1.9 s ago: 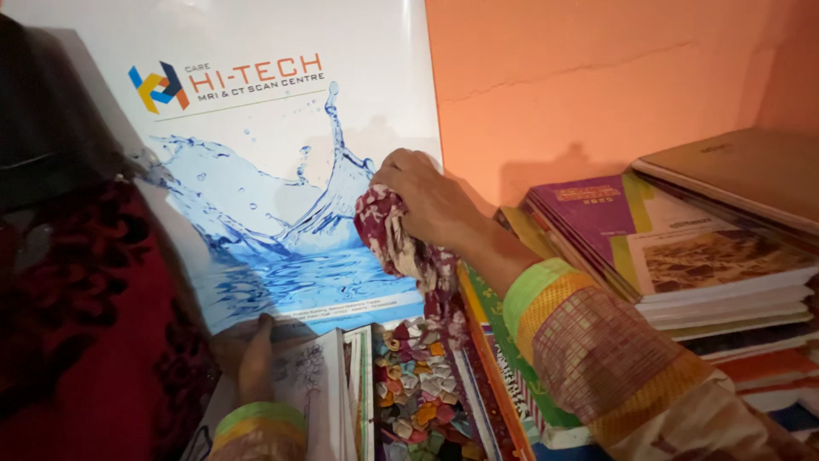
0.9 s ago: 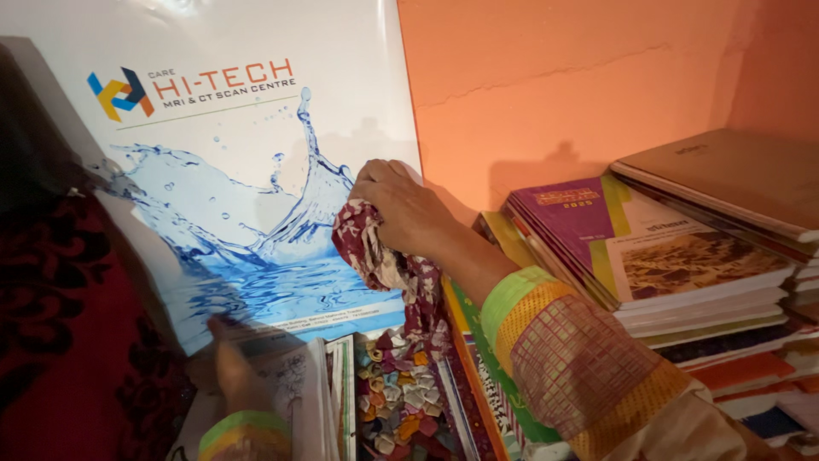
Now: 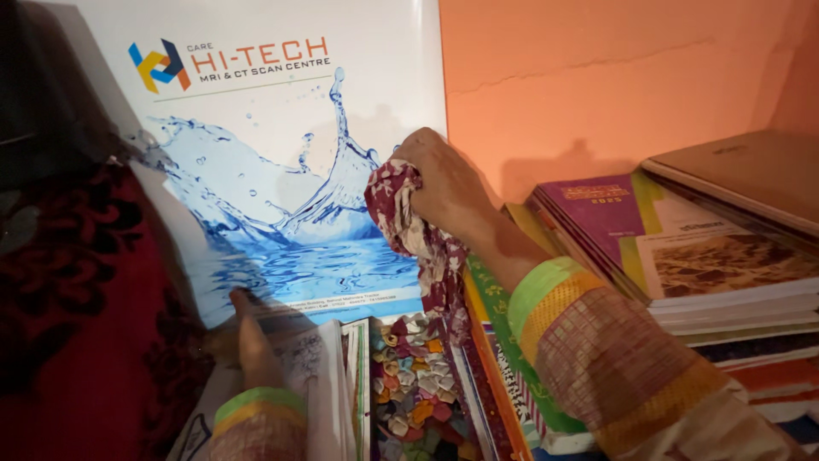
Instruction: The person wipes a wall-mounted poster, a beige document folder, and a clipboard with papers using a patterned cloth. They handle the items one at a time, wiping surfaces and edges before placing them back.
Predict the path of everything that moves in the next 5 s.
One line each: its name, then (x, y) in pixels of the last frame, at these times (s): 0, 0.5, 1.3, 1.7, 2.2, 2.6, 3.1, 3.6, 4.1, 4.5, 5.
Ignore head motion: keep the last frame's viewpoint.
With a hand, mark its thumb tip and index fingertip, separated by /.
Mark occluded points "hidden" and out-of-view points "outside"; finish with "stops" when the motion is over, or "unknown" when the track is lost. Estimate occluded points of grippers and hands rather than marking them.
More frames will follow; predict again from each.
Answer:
maroon and cream patterned cloth: (412, 228) (416, 229) (408, 198) (423, 196) (432, 194) (435, 194) (438, 194) (424, 201) (399, 207) (398, 210) (421, 193)
white Hi-Tech poster with blue water splash: (274, 138) (281, 141) (252, 136) (274, 123) (281, 118) (281, 123) (288, 120) (273, 121) (239, 127) (237, 133) (264, 115)
left hand: (248, 294)/(224, 323) (256, 300)/(236, 326) (228, 307)/(208, 340) (234, 290)/(209, 324) (219, 295)/(223, 328) (218, 304)/(233, 337) (254, 295)/(225, 324) (185, 287)/(198, 308) (174, 326)/(186, 352) (194, 326)/(181, 358) (228, 313)/(193, 353)
right hand: (421, 189)/(399, 167) (423, 189)/(400, 167) (414, 152)/(426, 124) (439, 140)/(428, 126) (449, 137)/(438, 121) (444, 137)/(433, 122) (453, 134)/(444, 118) (441, 139)/(441, 128) (419, 147)/(416, 136) (415, 152)/(407, 139) (433, 131)/(433, 125)

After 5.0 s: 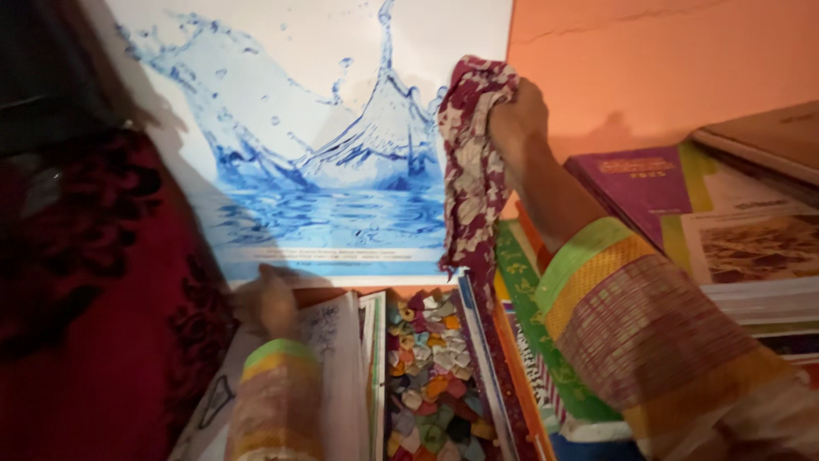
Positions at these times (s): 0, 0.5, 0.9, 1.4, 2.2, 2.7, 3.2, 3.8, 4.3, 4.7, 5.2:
maroon and cream patterned cloth: (473, 160) (496, 147) (492, 152) (495, 157) (480, 164) (486, 160) (485, 162) (482, 159) (486, 156) (487, 162) (487, 164)
white Hi-Tech poster with blue water splash: (317, 63) (352, 43) (348, 47) (352, 50) (334, 52) (346, 50) (347, 49) (331, 52) (339, 42) (350, 40) (348, 49)
left hand: (264, 266)/(229, 300) (301, 286)/(262, 291) (294, 283)/(251, 291) (295, 266)/(250, 288) (265, 282)/(209, 266) (271, 283)/(244, 293) (265, 268)/(223, 257) (250, 271)/(257, 261) (243, 240)/(219, 231) (209, 228)/(230, 232) (276, 253)/(227, 249)
right hand: (497, 92)/(496, 87) (528, 96)/(525, 75) (528, 96)/(518, 80) (531, 103)/(525, 81) (514, 100)/(511, 82) (518, 97)/(518, 84) (518, 106)/(501, 89) (507, 98)/(500, 73) (522, 99)/(514, 65) (519, 103)/(514, 80) (520, 99)/(516, 78)

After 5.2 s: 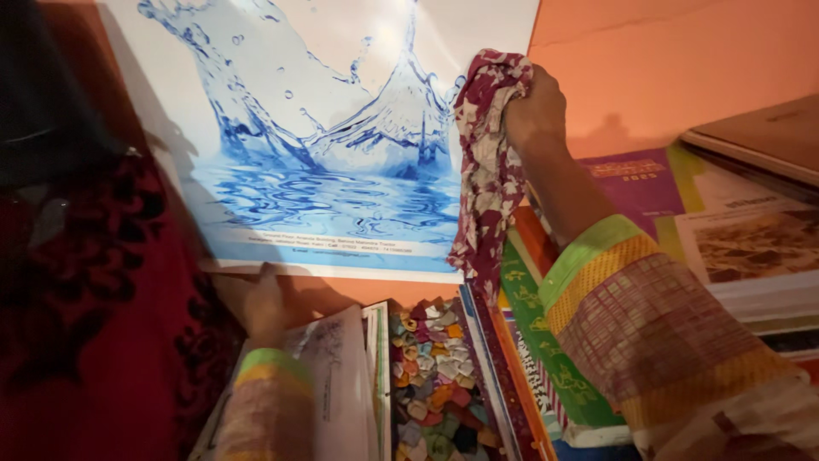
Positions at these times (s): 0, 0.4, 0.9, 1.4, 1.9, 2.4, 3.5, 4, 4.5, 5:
maroon and cream patterned cloth: (488, 160) (496, 150) (486, 133) (502, 134) (503, 133) (507, 134) (490, 149) stops
white Hi-Tech poster with blue water splash: (337, 42) (340, 38) (331, 32) (338, 30) (332, 31) (339, 33) (326, 51) (322, 37) stops
left hand: (267, 263)/(214, 261) (265, 274)/(229, 257) (279, 278)/(240, 245) (284, 275)/(250, 244) (299, 284)/(272, 242) (286, 269)/(253, 248) (424, 280)/(429, 285) (463, 286)/(469, 279) stops
right hand: (521, 90)/(515, 68) (522, 93)/(515, 59) (522, 84)/(517, 47) (536, 72)/(530, 27) (526, 64)/(521, 21) (536, 74)/(529, 24) (515, 90)/(507, 46) (524, 93)/(516, 39) (514, 96)/(512, 47) (518, 94)/(516, 38)

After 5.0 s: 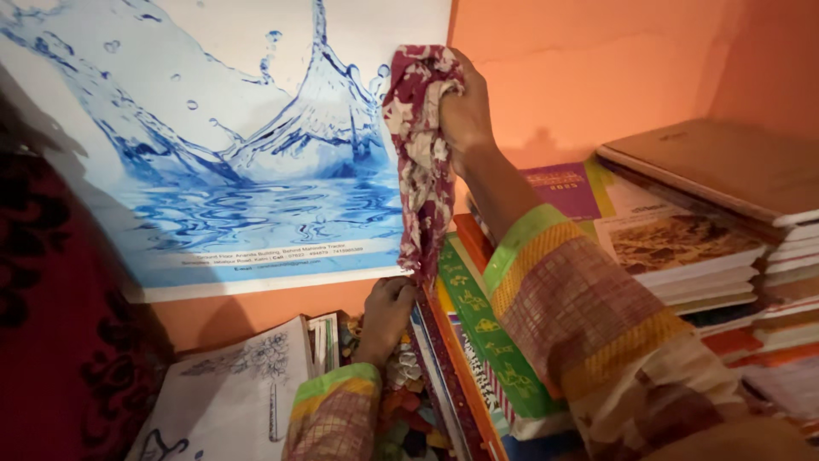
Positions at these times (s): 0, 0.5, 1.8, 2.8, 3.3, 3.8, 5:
maroon and cream patterned cloth: (421, 155) (419, 158) (409, 153) (404, 153) (408, 147) (396, 177) (395, 175)
white Hi-Tech poster with blue water splash: (242, 40) (244, 49) (230, 69) (216, 71) (245, 69) (222, 100) (201, 92)
left hand: (410, 286)/(413, 284) (410, 285)/(410, 280) (201, 277)/(168, 283) (169, 284)/(164, 294) (171, 271)/(170, 271) (176, 296)/(171, 312) (300, 252)/(213, 211)
right hand: (444, 99)/(440, 47) (441, 101)/(436, 56) (428, 93)/(419, 54) (414, 93)/(401, 65) (423, 92)/(410, 73) (403, 112)/(394, 96) (409, 121)/(408, 98)

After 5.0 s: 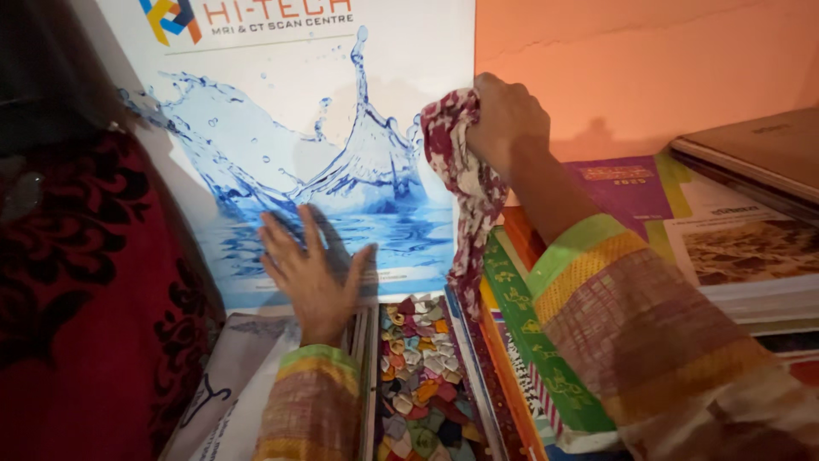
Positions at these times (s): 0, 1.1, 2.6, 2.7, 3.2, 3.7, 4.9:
maroon and cream patterned cloth: (465, 179) (427, 215) hidden hidden hidden hidden hidden
left hand: (371, 249)/(299, 208) (315, 312)/(275, 260) unknown
right hand: (483, 125)/(482, 103) (420, 150)/(406, 134) unknown

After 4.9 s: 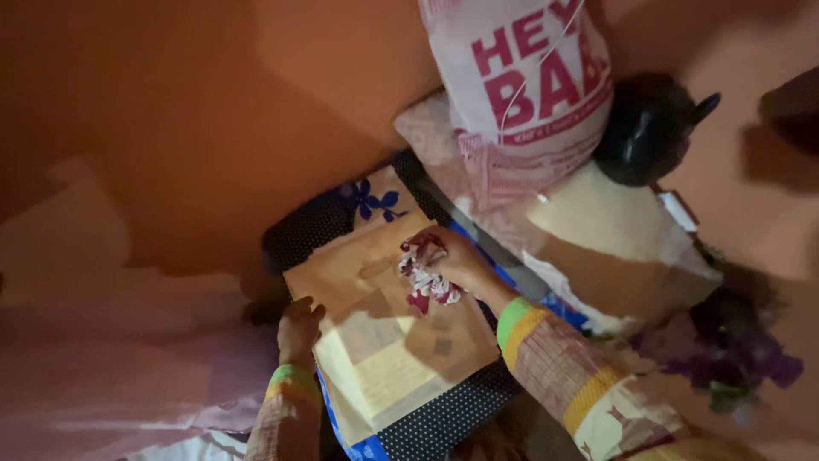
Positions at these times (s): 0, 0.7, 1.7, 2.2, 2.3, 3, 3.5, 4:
maroon and cream patterned cloth: (426, 271) (377, 259) (351, 271) (429, 217) (462, 188) (501, 160) (525, 236) outside
beige document folder bag: (390, 323) (388, 305) (391, 305) (406, 302) (421, 294) (504, 322) (591, 191) outside
left hand: (325, 307)/(316, 302) (322, 312)/(310, 325) (330, 293)/(325, 283) (348, 257)/(340, 241) (343, 246)/(333, 229) (326, 175)/(298, 149) (362, 95)/(322, 56) (540, 63)/(538, 3)
right hand: (425, 268)/(414, 246) (372, 267)/(366, 245) (347, 288)/(340, 244) (433, 210)/(415, 180) (468, 181)/(461, 135) (519, 160)/(493, 101) (533, 254)/(512, 241) unknown

